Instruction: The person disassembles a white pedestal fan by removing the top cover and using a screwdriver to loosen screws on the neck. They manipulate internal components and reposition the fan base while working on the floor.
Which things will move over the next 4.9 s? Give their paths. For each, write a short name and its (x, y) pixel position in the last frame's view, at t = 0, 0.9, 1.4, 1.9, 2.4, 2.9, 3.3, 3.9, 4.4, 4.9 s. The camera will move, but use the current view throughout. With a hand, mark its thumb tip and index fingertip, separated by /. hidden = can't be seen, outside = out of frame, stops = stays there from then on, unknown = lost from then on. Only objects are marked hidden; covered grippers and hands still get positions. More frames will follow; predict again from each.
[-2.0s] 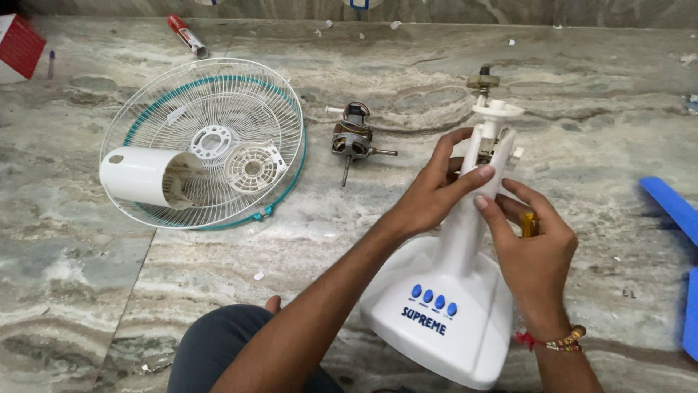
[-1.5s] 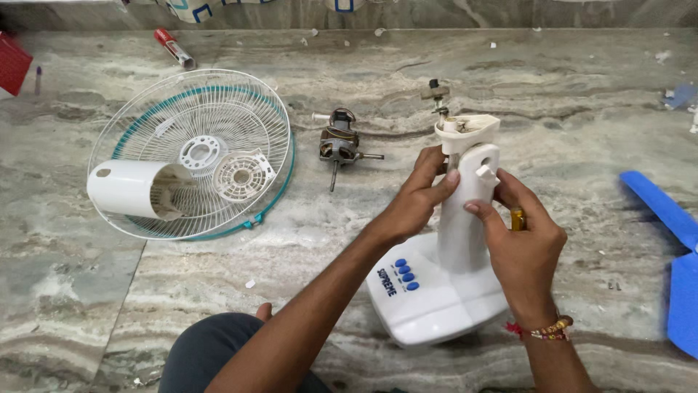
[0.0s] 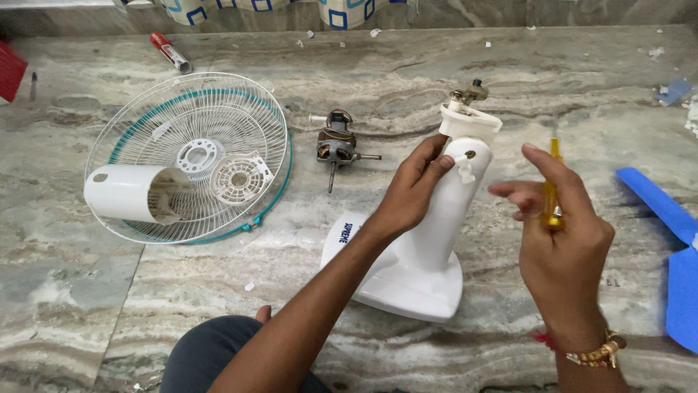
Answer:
white fan base with neck: (428, 235) (452, 253) (461, 256) (463, 256) (453, 246) (444, 241) (441, 237) (446, 217) (455, 209) (464, 210)
yellow screwdriver: (554, 180) (535, 165) (541, 171) (536, 172) (540, 196) (510, 241) (481, 270) (485, 255) (500, 246) (523, 228)
white wing knob screw: (466, 170) (502, 189) (512, 180) (514, 180) (487, 172) (469, 161) (455, 148) (465, 133) (474, 128) (472, 134)
left hand: (449, 158)/(454, 138) (482, 182)/(482, 153) (486, 186)/(479, 150) (483, 188)/(475, 152) (465, 168)/(458, 139) (452, 160)/(445, 137) (438, 153)/(427, 131) (437, 280)/(425, 195) (428, 291)/(437, 241) (442, 257)/(442, 221)
right hand: (527, 194)/(528, 154) (496, 190)/(513, 197) (506, 185)/(513, 211) (508, 180)/(512, 214) (489, 212)/(508, 193) (469, 279)/(484, 237) (457, 320)/(453, 270) (454, 292)/(456, 262) (472, 283)/(475, 247) (503, 254)/(499, 229)

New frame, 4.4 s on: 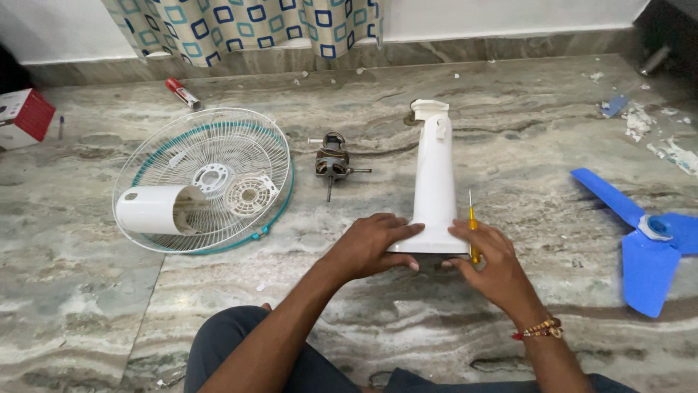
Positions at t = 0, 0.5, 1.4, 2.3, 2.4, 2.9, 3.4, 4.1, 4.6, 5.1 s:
white fan base with neck: (433, 199) (441, 199) (427, 206) (430, 211) (431, 210) (441, 209) (443, 212) (435, 212) (433, 205) (430, 204)
yellow screwdriver: (473, 227) (490, 210) (527, 225) (535, 246) (531, 247) (514, 244) (517, 245) (530, 238) (541, 209) (490, 190)
left hand: (415, 269)/(420, 227) (424, 237)/(423, 210) (391, 194)/(381, 171) (390, 225)/(379, 183) (393, 225)/(383, 181) (405, 226)/(391, 172) (414, 227)/(403, 171) (397, 238)/(379, 186) (388, 187)/(388, 186) (397, 181)/(400, 197)
right hand: (453, 262)/(453, 229) (477, 234)/(471, 213) (509, 217)/(512, 196) (524, 230)/(518, 222) (521, 232)/(513, 225) (502, 233)/(500, 222) (508, 233)/(504, 225) (517, 226)/(517, 226) (520, 210)/(518, 193) (454, 226)/(465, 186)

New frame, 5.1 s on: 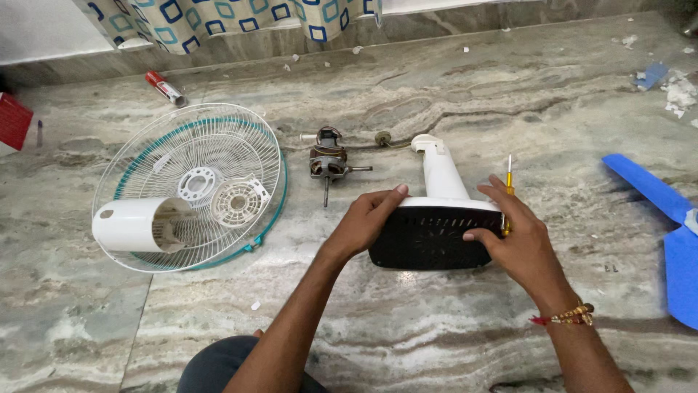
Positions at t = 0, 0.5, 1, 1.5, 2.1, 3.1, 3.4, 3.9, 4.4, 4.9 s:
white fan base with neck: (440, 213) (445, 208) (448, 211) (422, 231) (418, 243) (437, 280) (438, 280) (440, 282) (430, 276) (428, 275)
yellow screwdriver: (508, 196) (511, 201) (492, 243) (447, 269) (499, 261) (515, 201) (497, 187) (501, 199) (523, 247) (514, 252)
white wing knob screw: hidden hidden (463, 129) (441, 160) (437, 180) (464, 199) (459, 200) (464, 205) (445, 193) (445, 194)
left hand: (401, 189)/(406, 203) (414, 206)/(416, 207) (418, 225)/(418, 220) (419, 209)/(388, 159) (426, 201)/(404, 155) (437, 198)/(418, 156) (438, 199)/(419, 151) (439, 203)/(419, 158) (417, 191)/(402, 152) (420, 195)/(402, 151)
right hand: (466, 237)/(479, 192) (478, 236)/(488, 208) (478, 279)/(473, 252) (445, 290)/(443, 280) (469, 262)/(468, 255) (452, 209)/(472, 195) (459, 214)/(467, 196) (480, 215)/(464, 198) (508, 267)/(510, 265) (506, 260)/(514, 242)

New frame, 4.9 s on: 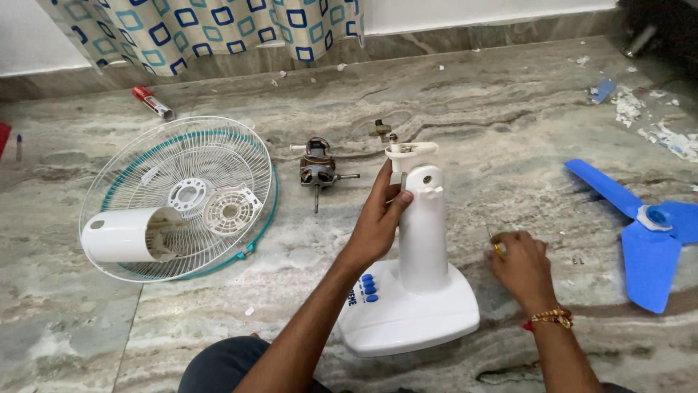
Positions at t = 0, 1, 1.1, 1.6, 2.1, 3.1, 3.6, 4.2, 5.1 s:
yellow screwdriver: (497, 247) (521, 278) hidden hidden hidden hidden hidden hidden hidden
white wing knob screw: (432, 192) (457, 200) (456, 197) (453, 203) (448, 196) (457, 198) (453, 198) (449, 206) (448, 205)
left hand: (409, 194)/(391, 155) (430, 199)/(414, 158) (429, 202)/(410, 160) (426, 200)/(411, 161) (423, 200)/(406, 162) (426, 202)/(410, 165) (424, 199)/(409, 161) (426, 202)/(409, 165) (423, 203)/(409, 167)
right hand: (490, 255)/(496, 238) (441, 198)/(463, 208) (441, 197)/(462, 200) (474, 214)/(448, 203) (462, 211)/(442, 192) (446, 202)/(478, 183) (470, 220)/(447, 204) (447, 210)/(439, 198) (444, 214)/(438, 203)

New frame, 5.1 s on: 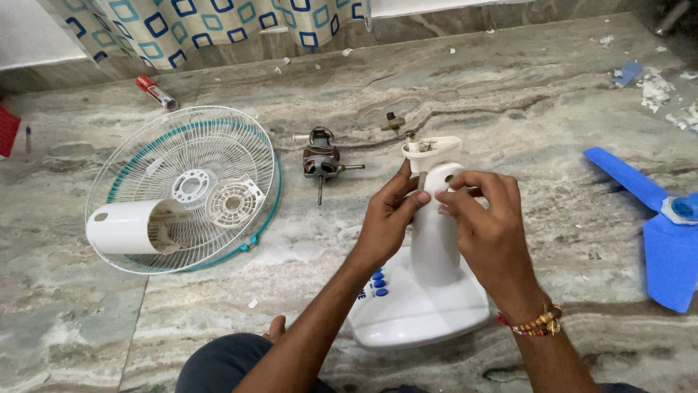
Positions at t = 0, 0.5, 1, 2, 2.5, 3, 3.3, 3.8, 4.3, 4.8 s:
right hand: (446, 206)/(438, 194) (473, 188)/(480, 177) (453, 199)/(443, 188) (453, 202)/(442, 191) (468, 206)/(454, 192) (455, 207)/(441, 192) (478, 207)/(457, 193) (454, 203)/(445, 192) (462, 193)/(486, 181) (465, 210)/(444, 213)

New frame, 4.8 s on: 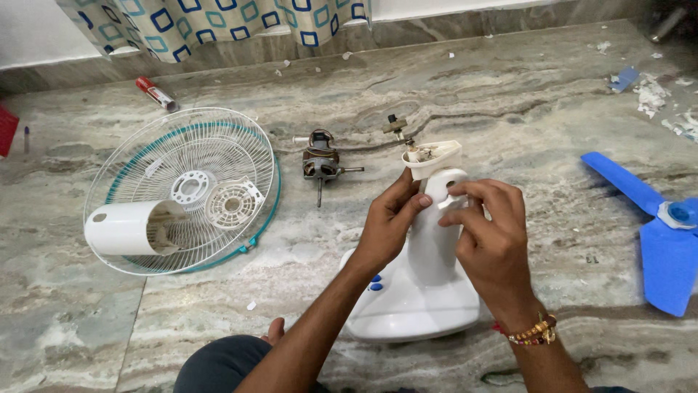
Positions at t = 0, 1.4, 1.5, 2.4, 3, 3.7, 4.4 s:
white fan base with neck: (428, 264) (426, 264) (426, 262) (424, 256) (421, 257) (420, 256) (417, 253)
white wing knob screw: (449, 200) (449, 202) (446, 195) (472, 188) (505, 188) (608, 206) (555, 232)
left hand: (427, 199)/(423, 168) (426, 195)/(426, 173) (421, 194)/(419, 168) (413, 188)/(409, 165) (408, 186)/(403, 163) (409, 182)/(403, 161) (409, 179)/(409, 162)
right hand: (467, 214)/(447, 217) (474, 224)/(447, 213) (487, 222)/(467, 208) (485, 200)/(469, 196) (514, 195)/(508, 178) (604, 215)/(618, 206) (563, 229)/(565, 233)

